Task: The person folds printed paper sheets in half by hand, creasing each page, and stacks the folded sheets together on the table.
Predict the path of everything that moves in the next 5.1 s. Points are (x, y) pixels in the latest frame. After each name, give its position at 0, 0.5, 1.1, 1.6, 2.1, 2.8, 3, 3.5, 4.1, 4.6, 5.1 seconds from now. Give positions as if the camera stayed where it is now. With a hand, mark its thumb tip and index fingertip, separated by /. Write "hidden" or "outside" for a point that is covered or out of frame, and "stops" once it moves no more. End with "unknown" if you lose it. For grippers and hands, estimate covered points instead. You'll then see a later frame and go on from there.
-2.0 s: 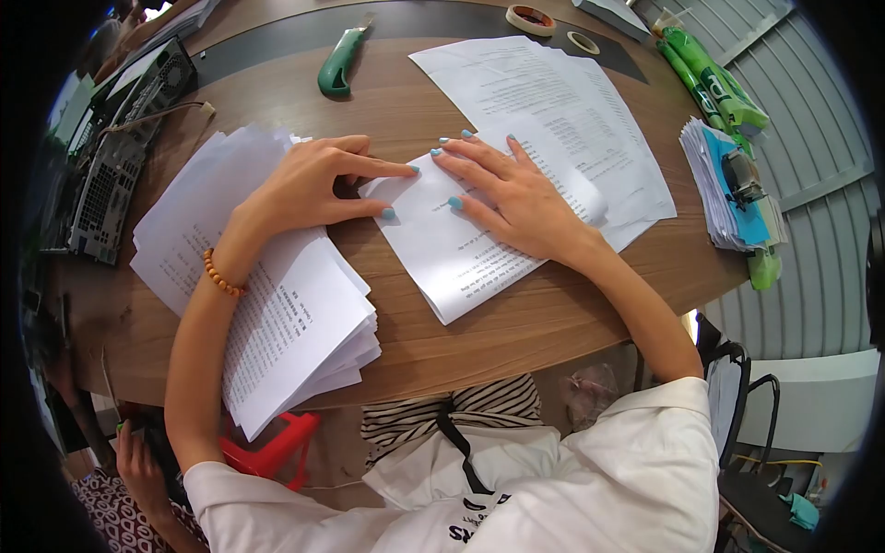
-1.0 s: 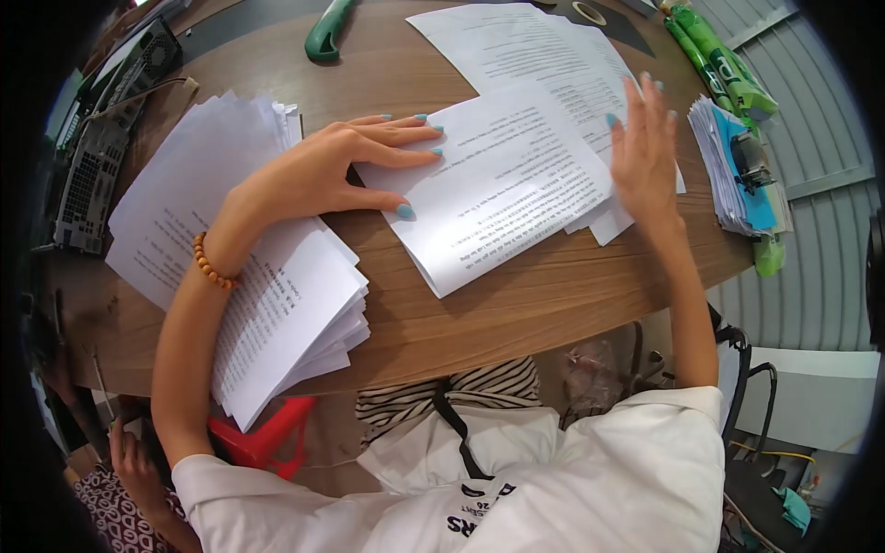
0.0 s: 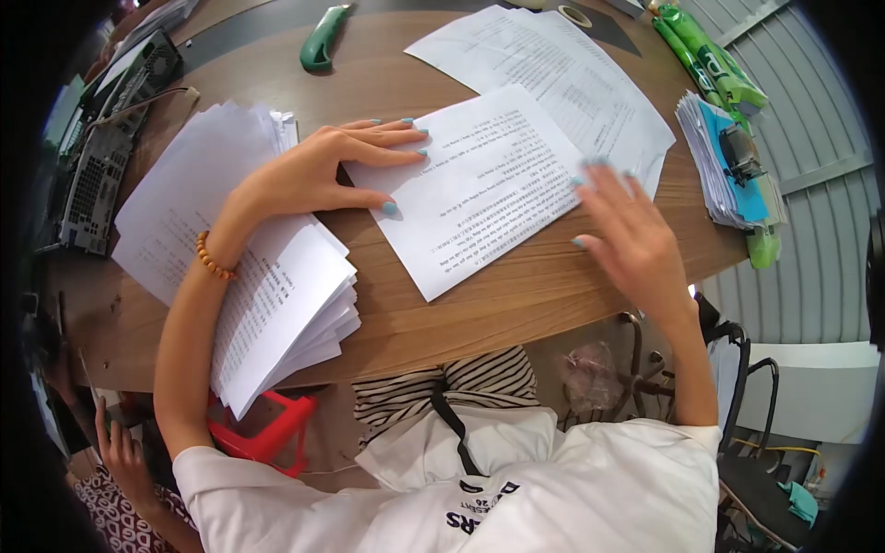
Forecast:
printed white paper sheet: (470, 187) (467, 75) (185, 259) (229, 280) (274, 308) stops
printed white paper sheet: (560, 86) (560, 86) (560, 86) (560, 86) (560, 86) (530, 172) (506, 207) (472, 217) (456, 175) (426, 131) (460, 135)
left hand: (381, 215)/(418, 158) (350, 113)/(387, 73) (213, 53)/(298, 17) unknown
right hand: (591, 228)/(594, 176) (611, 131)/(610, 118) (238, 388)/(214, 361) (240, 304)/(218, 282) (427, 155)/(418, 124) (485, 351)/(478, 266) (474, 405)/(461, 336) (460, 348)/(454, 271) (505, 134)/(495, 116) (498, 195)/(491, 132) (487, 191)/(464, 128)

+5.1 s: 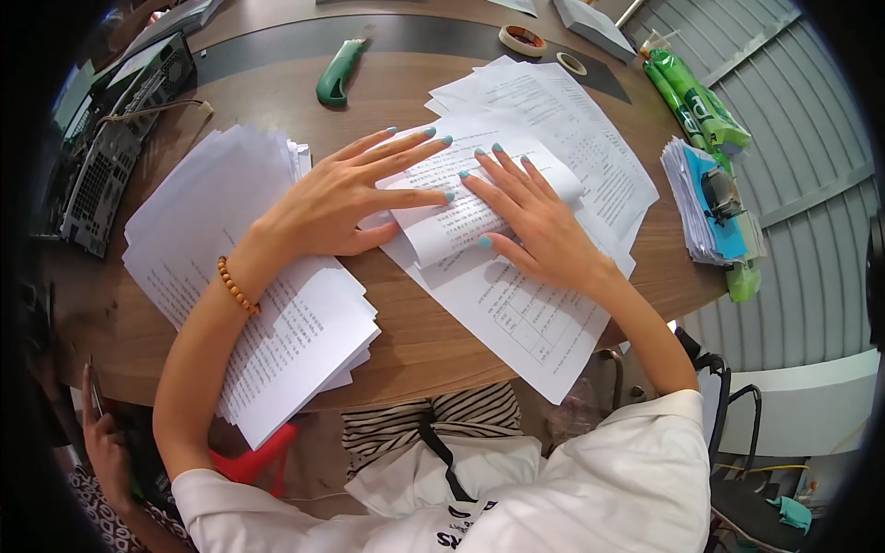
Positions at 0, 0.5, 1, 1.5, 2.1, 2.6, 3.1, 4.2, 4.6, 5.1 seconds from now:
printed white paper sheet: (477, 191) (473, 186) (472, 184) (471, 182) (477, 186) (478, 187) (473, 185) (256, 306) (281, 323) (281, 323)
printed white paper sheet: (512, 283) (512, 283) (512, 283) (512, 283) (512, 283) (512, 283) (512, 283) (512, 283) (512, 283) (492, 279)
left hand: (385, 221)/(449, 207) (382, 223)/(436, 197) (378, 222)/(433, 190) (406, 228)/(428, 193) (395, 213)/(430, 201) unknown
right hand: (488, 236)/(471, 177) (483, 237)/(467, 180) (476, 235)/(467, 179) (474, 250)/(465, 180) (562, 218)/(592, 161) (423, 361)/(428, 262) (576, 206)/(564, 187) (255, 425)/(242, 338) (493, 442)/(450, 393) (602, 348)/(598, 334)

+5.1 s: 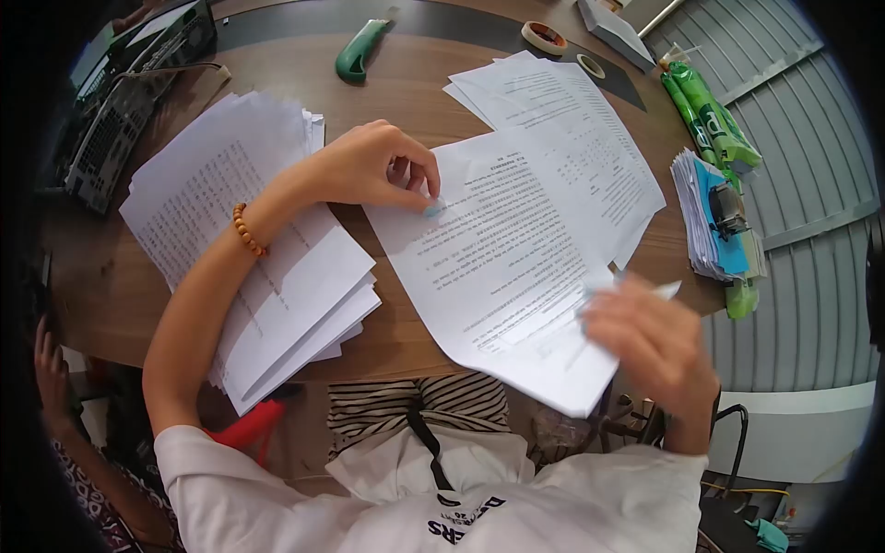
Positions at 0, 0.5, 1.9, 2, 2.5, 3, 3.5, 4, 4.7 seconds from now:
printed white paper sheet: (498, 263) (477, 238) (469, 227) (470, 227) (469, 226) (467, 223) (470, 224) (478, 219) (478, 227)
left hand: (430, 200)/(427, 192) (405, 203)/(410, 197) (416, 187)/(439, 152) (417, 185)/(443, 151) (417, 181)/(438, 150) (415, 174)/(447, 145) (415, 194)/(451, 156) (425, 202)/(447, 164) (416, 201)/(452, 159)
right hand: (602, 343)/(600, 327) (455, 192)/(440, 153) (491, 220)/(474, 184) (498, 219)/(473, 183) (496, 216)/(472, 180) (487, 220)/(470, 177) (489, 219)/(472, 178) (603, 188)/(616, 153) (425, 399)/(408, 326)

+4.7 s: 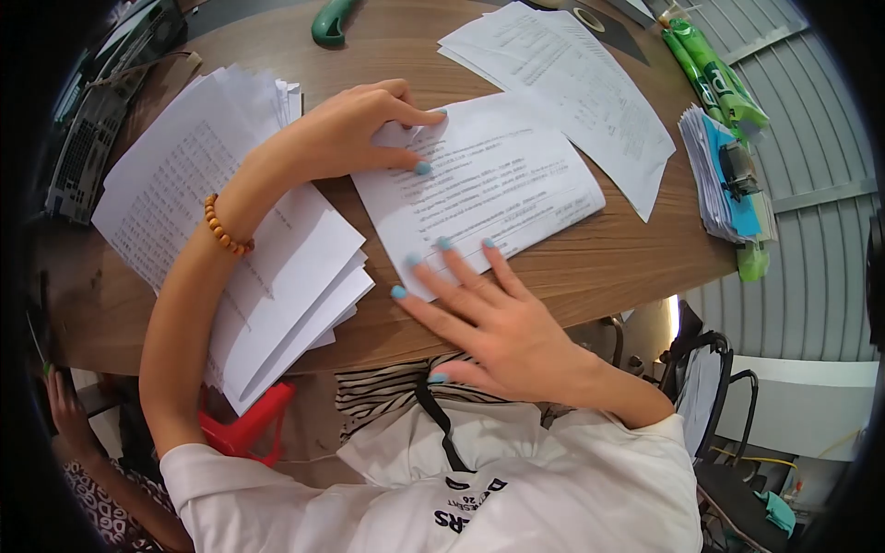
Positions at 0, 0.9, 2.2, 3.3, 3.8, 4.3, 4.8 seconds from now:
printed white paper sheet: (477, 187) (470, 199) (208, 244) (257, 261) stops
printed white paper sheet: (584, 94) (584, 94) (584, 94) (451, 125) (503, 167) (488, 144) (471, 139)
right hand: (431, 380)/(406, 302) (565, 242)/(549, 197) (198, 306)/(198, 294) (482, 316)/(460, 215) (646, 232)/(645, 213) (515, 119)/(486, 93) (503, 119)/(496, 100)

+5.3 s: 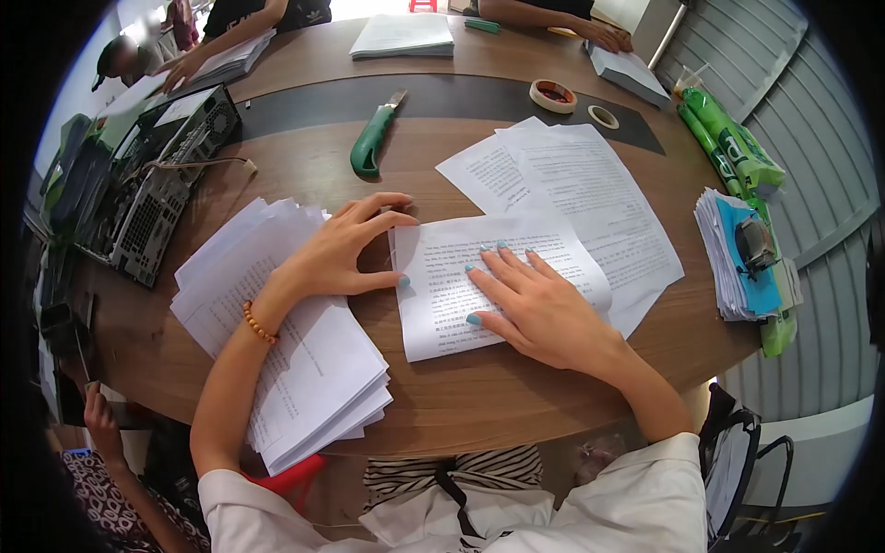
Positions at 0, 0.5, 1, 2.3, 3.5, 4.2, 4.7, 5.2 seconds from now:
printed white paper sheet: (495, 283) (491, 283) (491, 280) (489, 280) (482, 282) (552, 196) (269, 335) (293, 348)
left hand: (399, 280)/(413, 227) (397, 284)/(416, 226) (391, 287)/(416, 224) (401, 299)/(427, 247) (402, 300)/(423, 248) (328, 158)/(369, 140) (256, 134)/(315, 117) (192, 127)/(187, 117)
right hand: (482, 316)/(479, 270) (480, 313)/(477, 268) (479, 310)/(472, 264) (611, 295)/(633, 249) (590, 312)/(590, 282) (679, 228)/(681, 239) (291, 433)/(281, 401) (285, 427)/(281, 378)

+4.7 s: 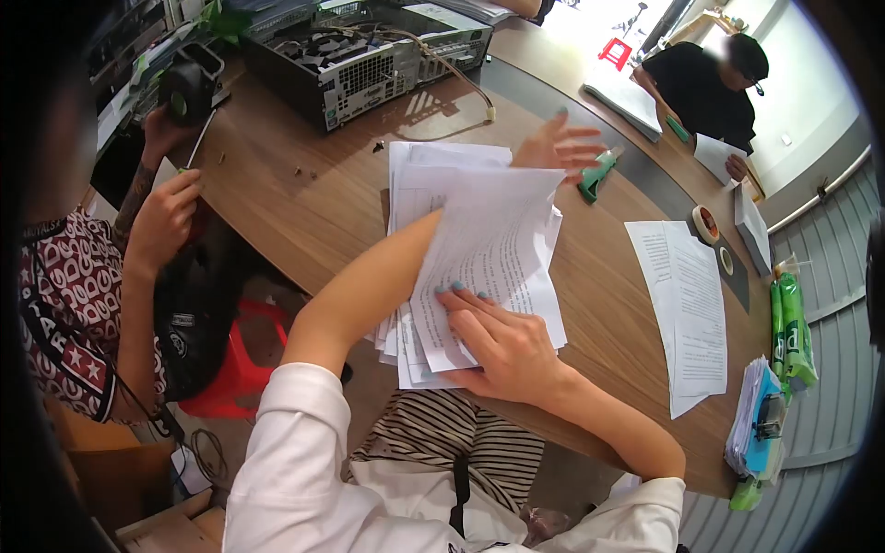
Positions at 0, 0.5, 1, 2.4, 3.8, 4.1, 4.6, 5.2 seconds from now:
printed white paper sheet: (487, 263) (482, 285) (492, 320) stops
printed white paper sheet: (694, 311) (694, 311) (694, 311) (609, 333) (600, 319) (599, 317) (601, 308) (617, 309)
left hand: (565, 110)/(597, 133) (676, 127)/(684, 124) (620, 207)/(619, 222) (634, 258)/(621, 283) (603, 278)/(623, 255) (601, 276)/(623, 253) unknown
right hand: (443, 356)/(463, 324) (439, 348)/(459, 303) (613, 313)/(609, 295) (664, 321)/(665, 316) (641, 296)/(640, 279) (637, 296)/(639, 277) (672, 303)/(679, 283) (573, 388)/(601, 346)

